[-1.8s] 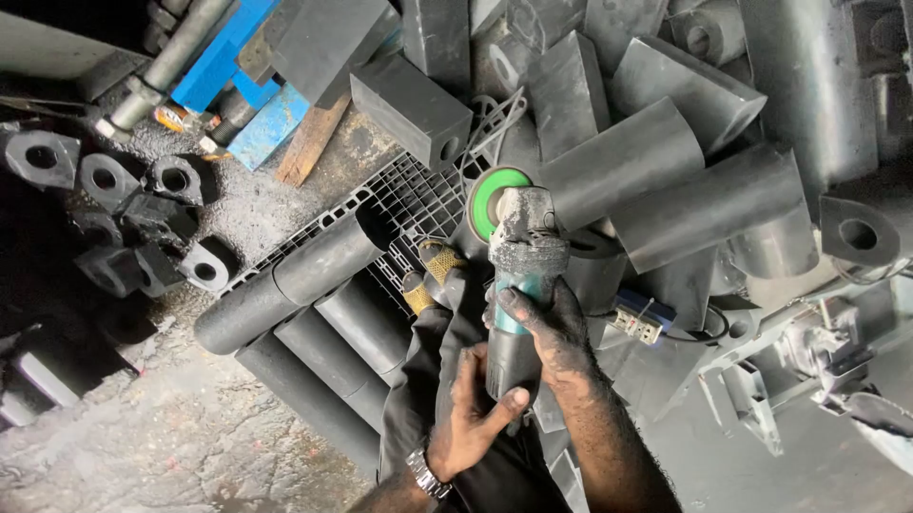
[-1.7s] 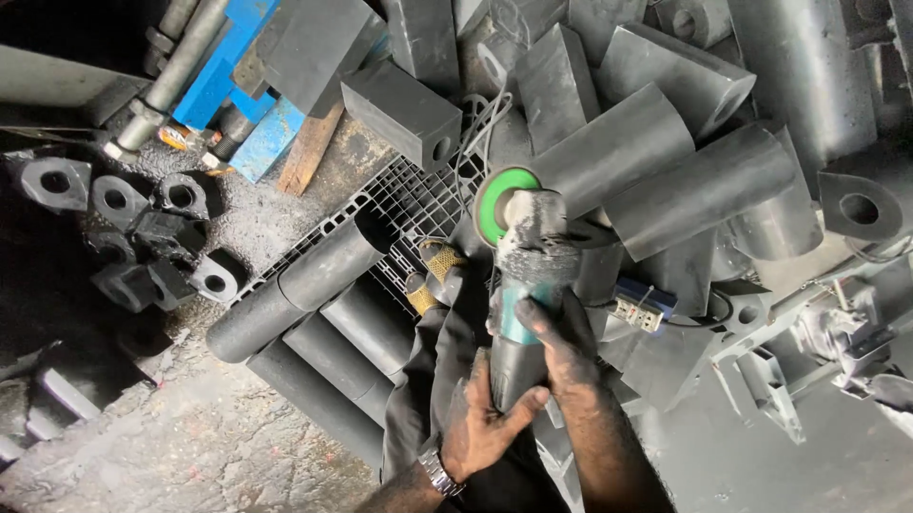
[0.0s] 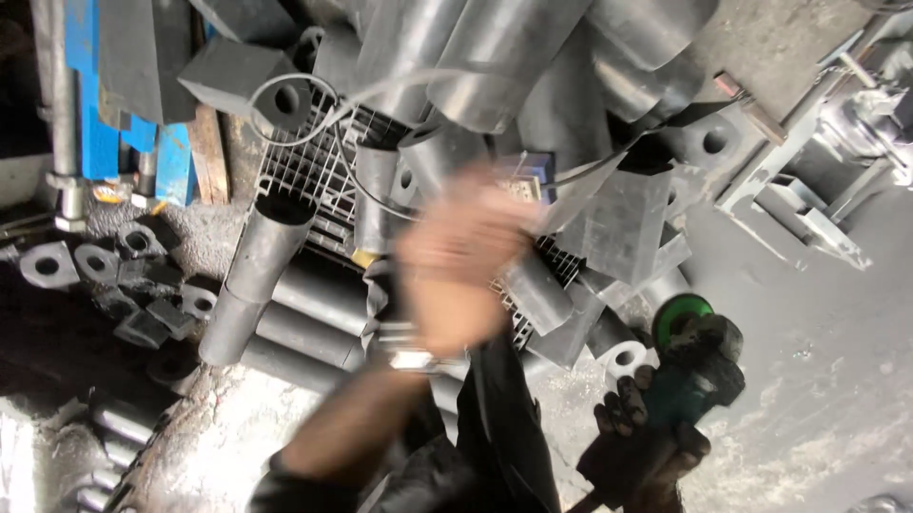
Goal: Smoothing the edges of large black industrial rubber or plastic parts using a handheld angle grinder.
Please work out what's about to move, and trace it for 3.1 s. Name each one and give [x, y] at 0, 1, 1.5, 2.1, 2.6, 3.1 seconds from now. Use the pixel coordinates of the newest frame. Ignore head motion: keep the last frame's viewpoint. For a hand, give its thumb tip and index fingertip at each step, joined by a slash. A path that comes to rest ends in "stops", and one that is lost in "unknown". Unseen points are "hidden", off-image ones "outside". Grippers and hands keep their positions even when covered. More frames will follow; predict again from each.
teal angle grinder with green disc: hidden [758, 392] [718, 317] [438, 118] outside outside
black power cord: [349, 107] [485, 19] stops
left hand: [459, 217]/[468, 191] [286, 394]/[294, 389] [259, 438]/[271, 433] [106, 402]/[133, 393] [89, 417]/[114, 408] outside

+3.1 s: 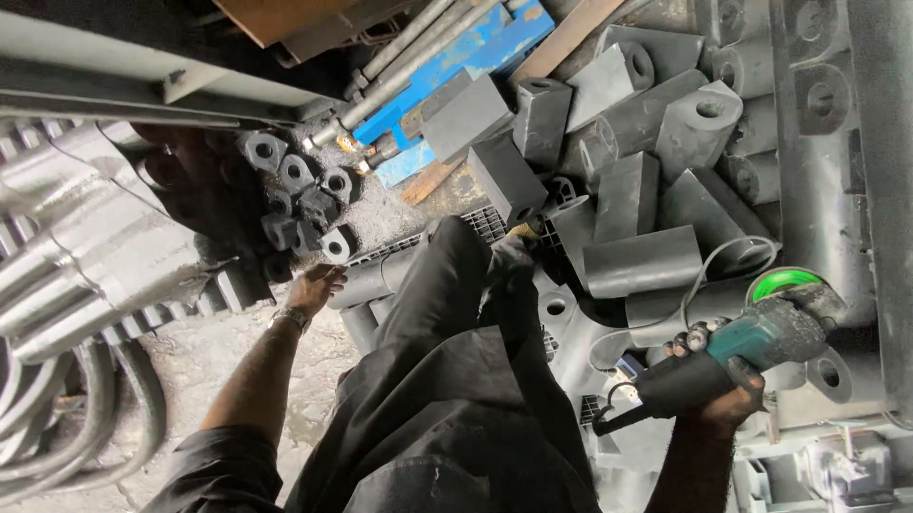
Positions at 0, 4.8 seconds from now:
teal angle grinder with green disc: [735, 346] outside
black power cord: [696, 285] [632, 25]
left hand: [340, 268]/[342, 270] outside
right hand: [734, 365]/[714, 336] outside

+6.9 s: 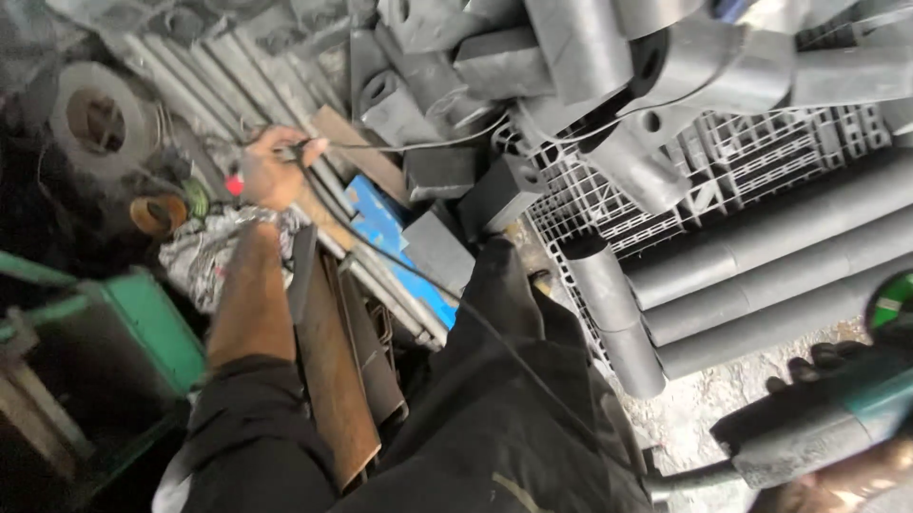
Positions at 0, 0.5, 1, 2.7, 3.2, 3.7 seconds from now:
teal angle grinder with green disc: [849, 413] [842, 349] [778, 397] outside outside outside
black power cord: [357, 235] [374, 236] [382, 241] outside outside outside
left hand: [325, 144]/[306, 137] [361, 181]/[347, 174] [368, 178]/[356, 190] unknown
right hand: [905, 428]/[841, 357] [894, 369]/[834, 324] [796, 400]/[768, 366] outside outside outside

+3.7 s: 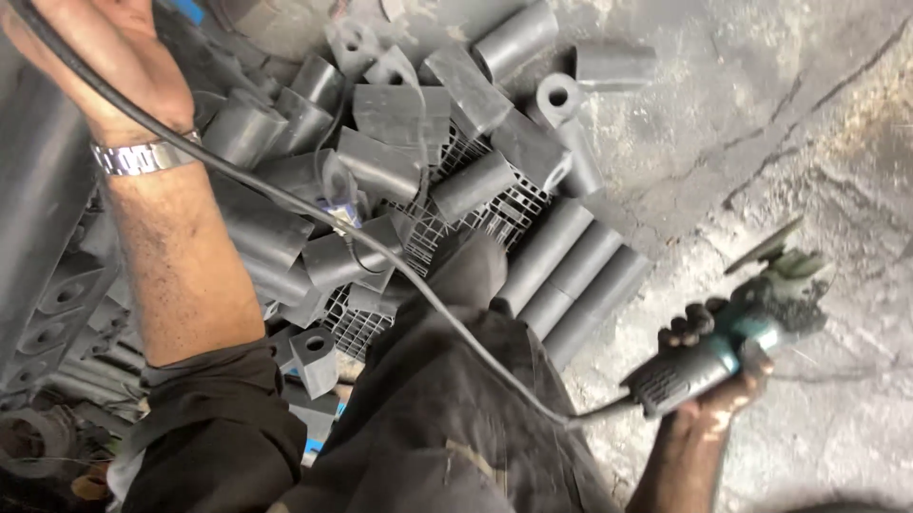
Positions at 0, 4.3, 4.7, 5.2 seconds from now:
teal angle grinder with green disc: [728, 342] outside outside outside
black power cord: [257, 185] [426, 107] [426, 107] hidden
blue and white socket box: [340, 211] [387, 193] [387, 193] hidden
left hand: outside outside outside [616, 9]/[625, 19]
right hand: [745, 361]/[715, 315] outside outside outside/[529, 2]

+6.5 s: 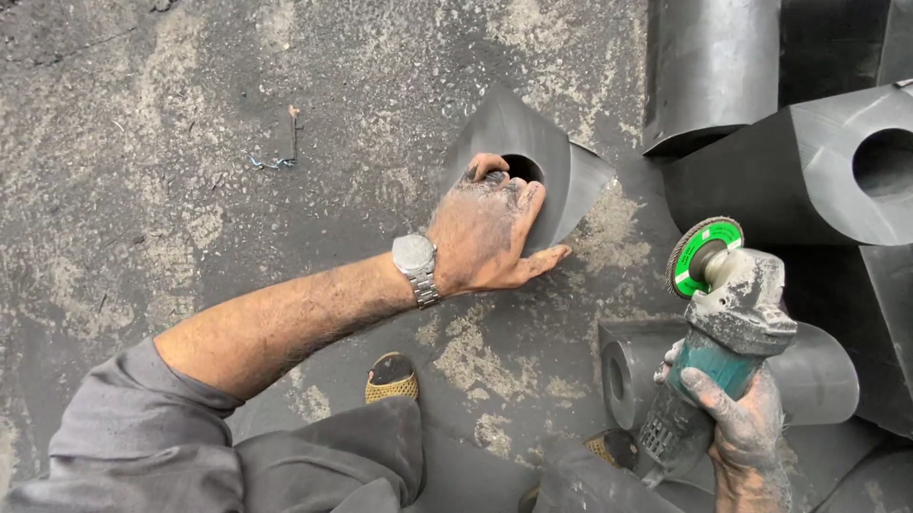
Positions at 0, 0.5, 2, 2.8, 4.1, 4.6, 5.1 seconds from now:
teal angle grinder with green disc: [716, 356] [725, 362] [861, 277] [752, 296] [578, 323] [580, 324] [570, 322]
black D-shaped rubber block with hole: [528, 178] [545, 182] [529, 157] stops
left hand: [563, 253]/[521, 202] [475, 212]/[514, 201] outside/[743, 452] [661, 511]/[659, 417] [530, 372]/[564, 395] [535, 370]/[567, 383] [532, 368]/[551, 375]
right hand: [689, 378]/[691, 342] [698, 379]/[704, 340] [899, 299]/[793, 243] [758, 320]/[725, 264] [553, 361]/[584, 314] [555, 351]/[584, 306] [537, 354]/[572, 300]

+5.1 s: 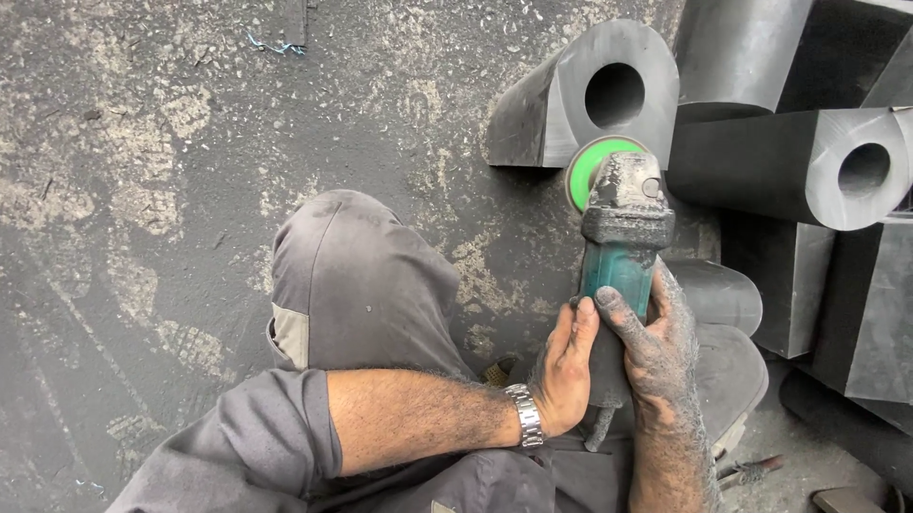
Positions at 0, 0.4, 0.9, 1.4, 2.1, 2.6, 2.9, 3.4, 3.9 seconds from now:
teal angle grinder with green disc: [619, 268] [620, 266] [624, 266] [611, 265] [597, 183] [602, 201] [599, 193] [606, 183] [610, 223]
left hand: [586, 302]/[574, 303] [582, 303]/[578, 298] [583, 298]/[595, 302] [578, 302]/[582, 297] [556, 233]/[576, 234] [559, 249]/[574, 257] [561, 238]/[579, 249] [561, 229]/[583, 245] [568, 254]/[567, 260]
right hand: [604, 294]/[626, 250] [602, 293]/[623, 250] [601, 288]/[623, 244] [592, 285]/[615, 237] [576, 212]/[596, 173] [580, 230]/[598, 196] [583, 221]/[600, 188] [584, 210]/[601, 178] [586, 237]/[603, 208]

